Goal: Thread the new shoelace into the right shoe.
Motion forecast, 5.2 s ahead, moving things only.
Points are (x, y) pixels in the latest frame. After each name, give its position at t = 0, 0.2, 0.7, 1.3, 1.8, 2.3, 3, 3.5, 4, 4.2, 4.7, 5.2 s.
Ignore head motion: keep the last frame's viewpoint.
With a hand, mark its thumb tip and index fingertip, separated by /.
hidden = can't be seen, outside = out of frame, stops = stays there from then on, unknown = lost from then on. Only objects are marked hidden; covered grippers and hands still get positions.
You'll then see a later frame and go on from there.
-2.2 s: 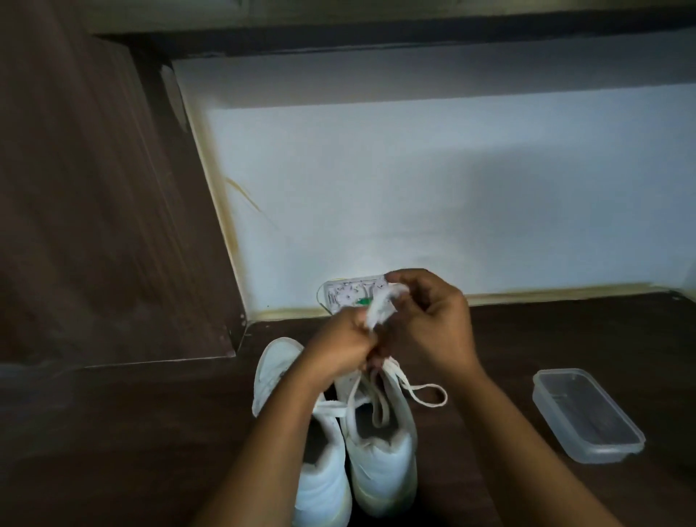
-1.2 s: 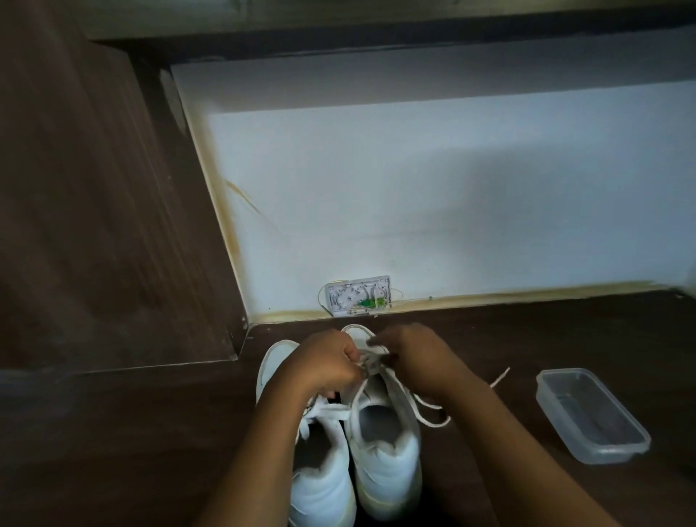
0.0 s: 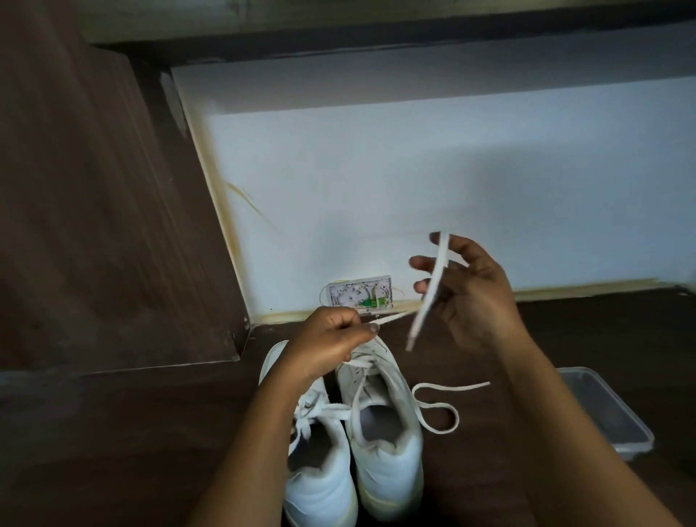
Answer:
white flat shoelace: (405, 315) (414, 333) (405, 381) (399, 376) (387, 372) (383, 382) (357, 369) (355, 335) (338, 328) (352, 340) (354, 359) (371, 360)
left hand: (373, 326)/(359, 343) (374, 339)/(371, 350) (340, 278)/(352, 297) (365, 376)/(358, 369) (341, 376)/(351, 367) (338, 379)/(350, 369) (335, 374)/(351, 367) (330, 319)/(345, 307) (320, 278)/(337, 286) (348, 353)/(362, 342) (327, 324)/(319, 345) (341, 365)/(344, 376)
right hand: (429, 267)/(427, 241) (441, 268)/(430, 279) (418, 279)/(388, 264) (369, 343)/(363, 343) (364, 331)/(373, 337) (358, 357)/(362, 366) (357, 359)/(358, 363) (348, 350)/(354, 360) (330, 351)/(329, 361) (348, 280)/(336, 290) (390, 354)/(375, 344) (394, 350)/(375, 352)

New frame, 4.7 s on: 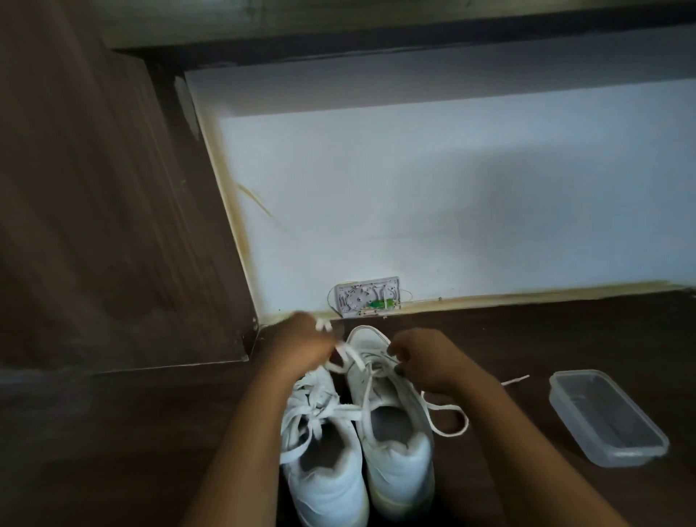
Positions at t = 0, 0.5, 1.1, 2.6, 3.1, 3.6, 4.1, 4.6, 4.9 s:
white flat shoelace: (364, 361) (381, 361) (419, 338) (349, 361) (358, 374) (364, 372) (361, 365) (372, 354) (365, 338)
left hand: (337, 325)/(329, 346) (352, 366)/(354, 377) (380, 319)/(387, 326) (347, 349)/(360, 359) (356, 379)/(360, 374) (358, 379)/(361, 373) (354, 381)/(369, 367) (379, 367)/(372, 358) (365, 299)/(371, 314)
right hand: (400, 356)/(385, 346) (404, 352)/(385, 353) (401, 293)/(391, 289) (367, 362)/(370, 338) (380, 399)/(379, 396) (382, 395)/(377, 395) (378, 395)/(374, 396) (384, 346)/(384, 353) (379, 351)/(367, 350)

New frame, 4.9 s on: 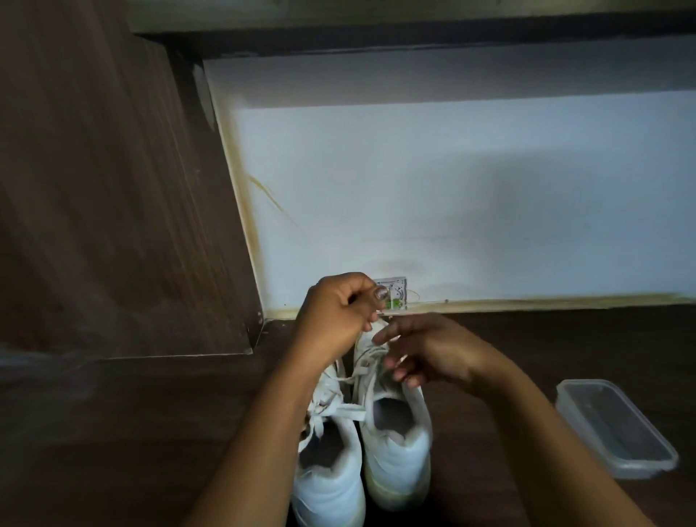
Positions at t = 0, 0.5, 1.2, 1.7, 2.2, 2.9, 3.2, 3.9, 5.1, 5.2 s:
white flat shoelace: (375, 337) (372, 351) (383, 331) (384, 324) (369, 347) (367, 368) (374, 371) (393, 324) (403, 357) (404, 355)
left hand: (376, 297)/(382, 313) (366, 364)/(380, 355) (379, 299)/(393, 300) (376, 342)/(385, 356) (355, 317)/(367, 329) (357, 360)/(364, 366) (365, 302)/(375, 309) (367, 291)/(363, 260) (392, 378)/(397, 377) (392, 380)/(397, 380)
right hand: (388, 350)/(375, 349) (386, 357)/(382, 358) (375, 355)/(378, 361) (384, 302)/(392, 309) (385, 369)/(374, 335) (370, 373)/(352, 340) (390, 348)/(375, 346) (434, 343)/(440, 355) (421, 367)/(414, 363) (429, 370)/(414, 371)

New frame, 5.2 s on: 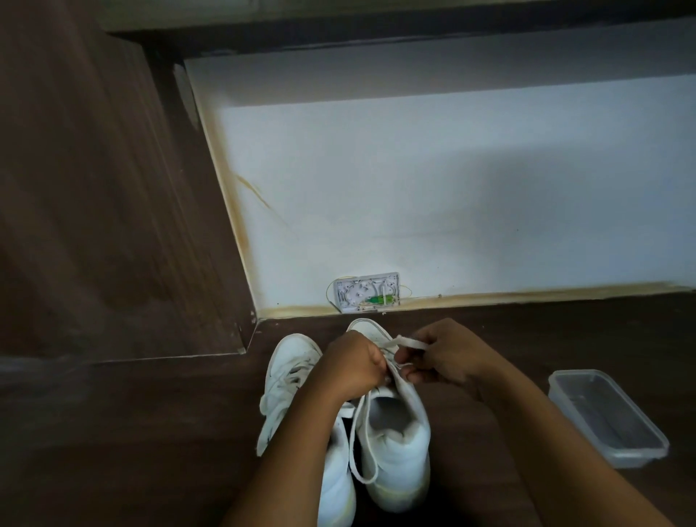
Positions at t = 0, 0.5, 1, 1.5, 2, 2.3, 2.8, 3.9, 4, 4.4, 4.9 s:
white flat shoelace: (394, 350) (394, 352) (396, 355) (392, 353) (394, 359) (378, 352) (364, 362) (368, 355) (364, 349) (348, 339) (357, 343)
white sneaker: (393, 418) (394, 418) (393, 419) (391, 420) (385, 423) (380, 415) (379, 413) (379, 412) stops
left hand: (382, 375)/(387, 375) (387, 377)/(385, 378) (388, 382)/(385, 383) (388, 379)/(386, 382) (388, 370)/(387, 374) (374, 326)/(384, 333) (376, 320)/(380, 327) (371, 326)/(384, 334) (362, 314)/(375, 324) (356, 285)/(359, 298) (365, 300)/(371, 304)
right hand: (419, 364)/(403, 365) (415, 364)/(413, 350) (411, 357)/(410, 348) (403, 375)/(392, 351) (397, 390)/(395, 358) (394, 380)/(390, 353) (381, 382)/(366, 374) (389, 384)/(395, 347) (389, 386)/(394, 348) (386, 379)/(379, 338) (362, 375)/(369, 366)

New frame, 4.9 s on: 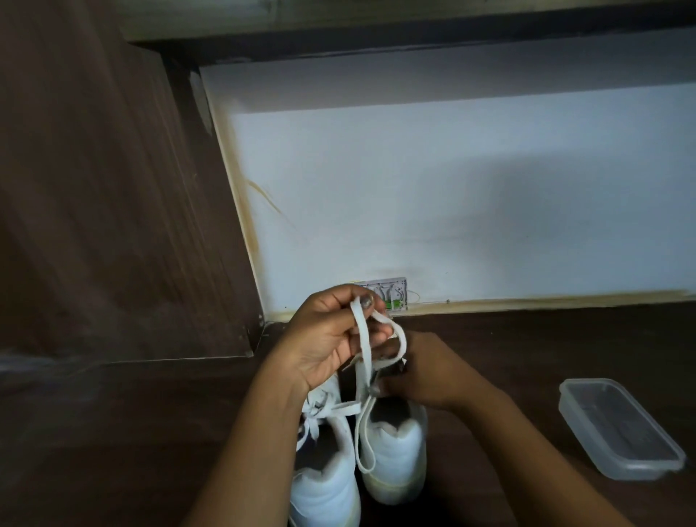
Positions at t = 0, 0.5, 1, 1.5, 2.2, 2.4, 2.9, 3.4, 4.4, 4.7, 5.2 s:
white flat shoelace: (368, 348) (396, 369) (404, 376) (379, 378) (400, 392) (398, 391) (383, 389) stops
left hand: (376, 305)/(383, 310) (374, 375)/(382, 367) (368, 353)/(365, 359) (358, 268)/(354, 286) (378, 375)/(390, 380) (382, 370)/(387, 369) (365, 357)/(378, 349) (363, 348)/(372, 353) (357, 347)/(371, 342) (367, 348)/(375, 351) (364, 345)/(368, 358)
right hand: (372, 381)/(378, 372) (400, 341)/(392, 350) (407, 332)/(397, 342) (423, 334)/(411, 347) (413, 336)/(410, 352) (408, 367)/(425, 356) (428, 363)/(408, 346) (397, 348)/(390, 349) (407, 349)/(390, 344) (400, 352)/(386, 351) (390, 348)/(392, 346)

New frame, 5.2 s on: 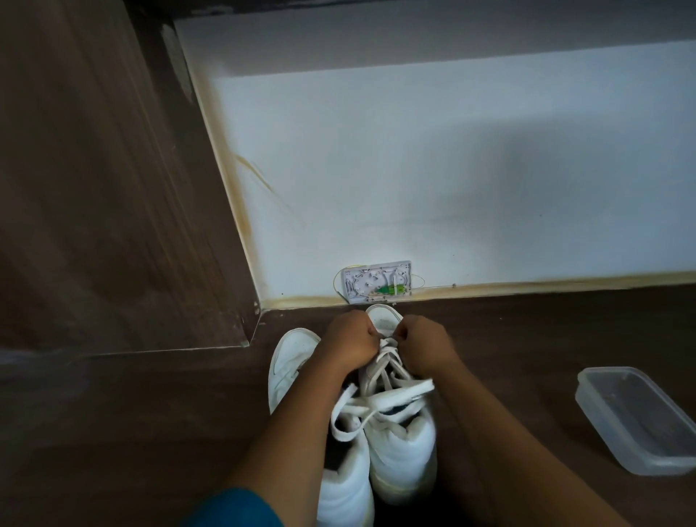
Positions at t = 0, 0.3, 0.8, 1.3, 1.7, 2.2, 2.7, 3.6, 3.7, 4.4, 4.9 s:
left hand: (367, 334)/(371, 348) (364, 334)/(368, 334) (371, 348)/(379, 348) (365, 341)/(376, 341) (366, 338)/(374, 339) (368, 342)/(373, 349) (369, 345)/(374, 347) (369, 347)/(378, 349) (367, 353)/(380, 351) (374, 340)/(377, 346) (367, 341)/(375, 340)
right hand: (395, 337)/(396, 335) (398, 339)/(396, 340) (400, 349)/(387, 348) (398, 346)/(390, 344) (409, 347)/(396, 347) (396, 350)/(392, 355) (409, 350)/(399, 353) (408, 355)/(395, 352) (405, 359)/(395, 358) (410, 346)/(403, 347) (407, 351)/(401, 352)

